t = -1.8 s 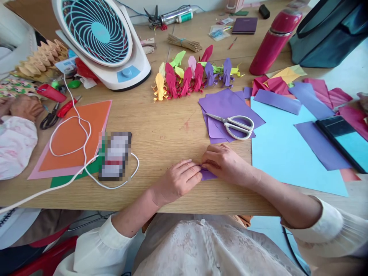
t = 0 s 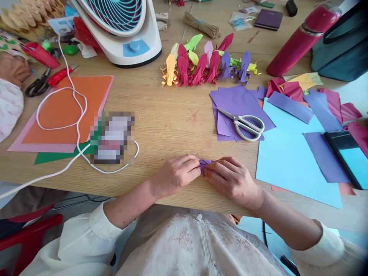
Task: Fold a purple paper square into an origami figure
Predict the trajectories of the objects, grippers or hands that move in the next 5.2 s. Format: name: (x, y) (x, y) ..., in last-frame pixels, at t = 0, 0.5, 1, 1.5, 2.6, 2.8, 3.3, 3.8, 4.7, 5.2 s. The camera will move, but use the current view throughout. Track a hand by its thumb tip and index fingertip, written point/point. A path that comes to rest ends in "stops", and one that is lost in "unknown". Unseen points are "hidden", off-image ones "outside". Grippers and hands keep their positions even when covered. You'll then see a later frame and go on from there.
left hand: (198, 171)/(201, 172) (198, 172)/(199, 173) (198, 172)/(199, 173) (196, 171)/(196, 171) (192, 165)/(191, 167) (190, 166)/(191, 167) (180, 163)/(183, 165) (188, 164)/(187, 167) (188, 163)/(186, 167) (192, 166)/(190, 167)
right hand: (213, 174)/(207, 178) (212, 175)/(208, 179) (211, 175)/(208, 177) (211, 172)/(208, 175) (208, 167)/(208, 173) stops

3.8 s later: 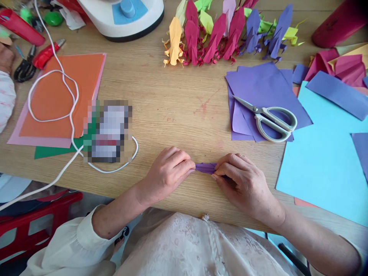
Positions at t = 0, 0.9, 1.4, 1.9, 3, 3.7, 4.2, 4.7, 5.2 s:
left hand: (194, 168)/(193, 171) (194, 166)/(192, 170) (198, 169)/(196, 170) (200, 168)/(195, 171) (197, 165)/(193, 169) (193, 165)/(189, 165) (191, 163)/(188, 164) (196, 184)/(209, 171) (205, 198)/(206, 169)
right hand: (219, 172)/(217, 180) (218, 172)/(219, 179) (219, 173)/(219, 180) (219, 173)/(221, 178) (222, 168)/(222, 175) (220, 169)/(218, 172) (219, 169)/(213, 171) (217, 169)/(209, 170) (218, 169)/(212, 170)

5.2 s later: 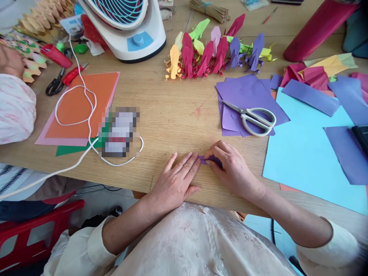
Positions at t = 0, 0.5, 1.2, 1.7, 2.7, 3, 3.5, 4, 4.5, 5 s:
left hand: (201, 187)/(201, 161) (203, 189)/(203, 162) (202, 189)/(201, 160) (203, 190)/(200, 161) (189, 181)/(190, 162) (189, 182)/(189, 161) (188, 181)/(191, 162) (193, 183)/(194, 157) (192, 183)/(191, 155) (194, 182)/(197, 157)
right hand: (211, 160)/(206, 161) (212, 160)/(206, 160) (209, 160)/(202, 159) (211, 176)/(204, 163) (209, 175)/(203, 163) stops

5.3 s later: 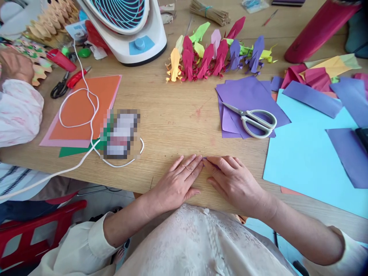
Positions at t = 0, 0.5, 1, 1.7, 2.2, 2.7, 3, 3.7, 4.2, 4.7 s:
folded purple origami paper: (204, 159) (207, 161) (208, 161) (209, 160) (208, 160) (208, 159) (208, 160) (210, 167) (205, 161) (209, 133)
left hand: (200, 189)/(204, 164) (200, 191)/(206, 166) (205, 196)/(207, 166) (206, 193)/(210, 166) (207, 193)/(209, 165) (208, 196)/(208, 165) (206, 185)/(208, 166) (202, 171)/(203, 169) (200, 161)/(197, 161) (209, 131)/(206, 128)
right hand: (210, 177)/(203, 163) (227, 177)/(209, 165) (224, 176)/(210, 168) (224, 176)/(210, 166) (222, 178)/(211, 169) (222, 178)/(211, 167) (221, 174)/(209, 168) (212, 169)/(212, 167) (209, 165)/(204, 165) (205, 132)/(211, 138)

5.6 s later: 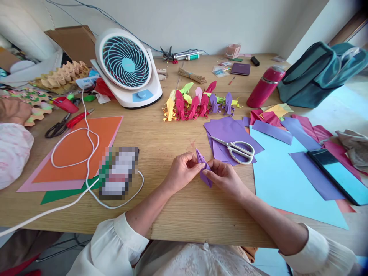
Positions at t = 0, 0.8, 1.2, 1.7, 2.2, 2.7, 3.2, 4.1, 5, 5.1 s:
folded purple origami paper: (204, 169) (204, 174) (203, 175) (202, 178) (203, 175) (203, 175) (203, 173) (204, 165) (207, 167) (207, 167)
left hand: (206, 164)/(198, 169) (205, 163)/(194, 171) (203, 161)/(194, 168) (190, 150)/(185, 161) (193, 154)/(190, 162) (193, 153)/(191, 161) (193, 152)/(194, 158) (203, 162)/(197, 168) (204, 166)/(199, 171) (202, 164)/(200, 168)
right hand: (202, 170)/(206, 173) (200, 176)/(206, 177) (201, 178)/(206, 179) (201, 179)/(205, 181) (201, 178)/(206, 180) (201, 178)/(206, 180) (201, 175)/(207, 179) (204, 168)/(207, 171) (204, 171)/(210, 174) (204, 168)/(210, 173)

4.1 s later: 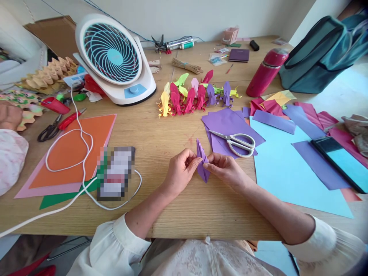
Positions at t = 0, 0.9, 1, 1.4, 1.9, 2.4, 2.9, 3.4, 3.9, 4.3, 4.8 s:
left hand: (201, 158)/(195, 164) (202, 162)/(197, 168) (200, 161)/(198, 165) (202, 161)/(199, 165) (201, 161)/(199, 166) (206, 163)/(207, 160) (204, 164)/(204, 166) (205, 164)/(203, 166) (207, 161)/(204, 163) (207, 160)/(200, 165) (203, 155)/(196, 159)

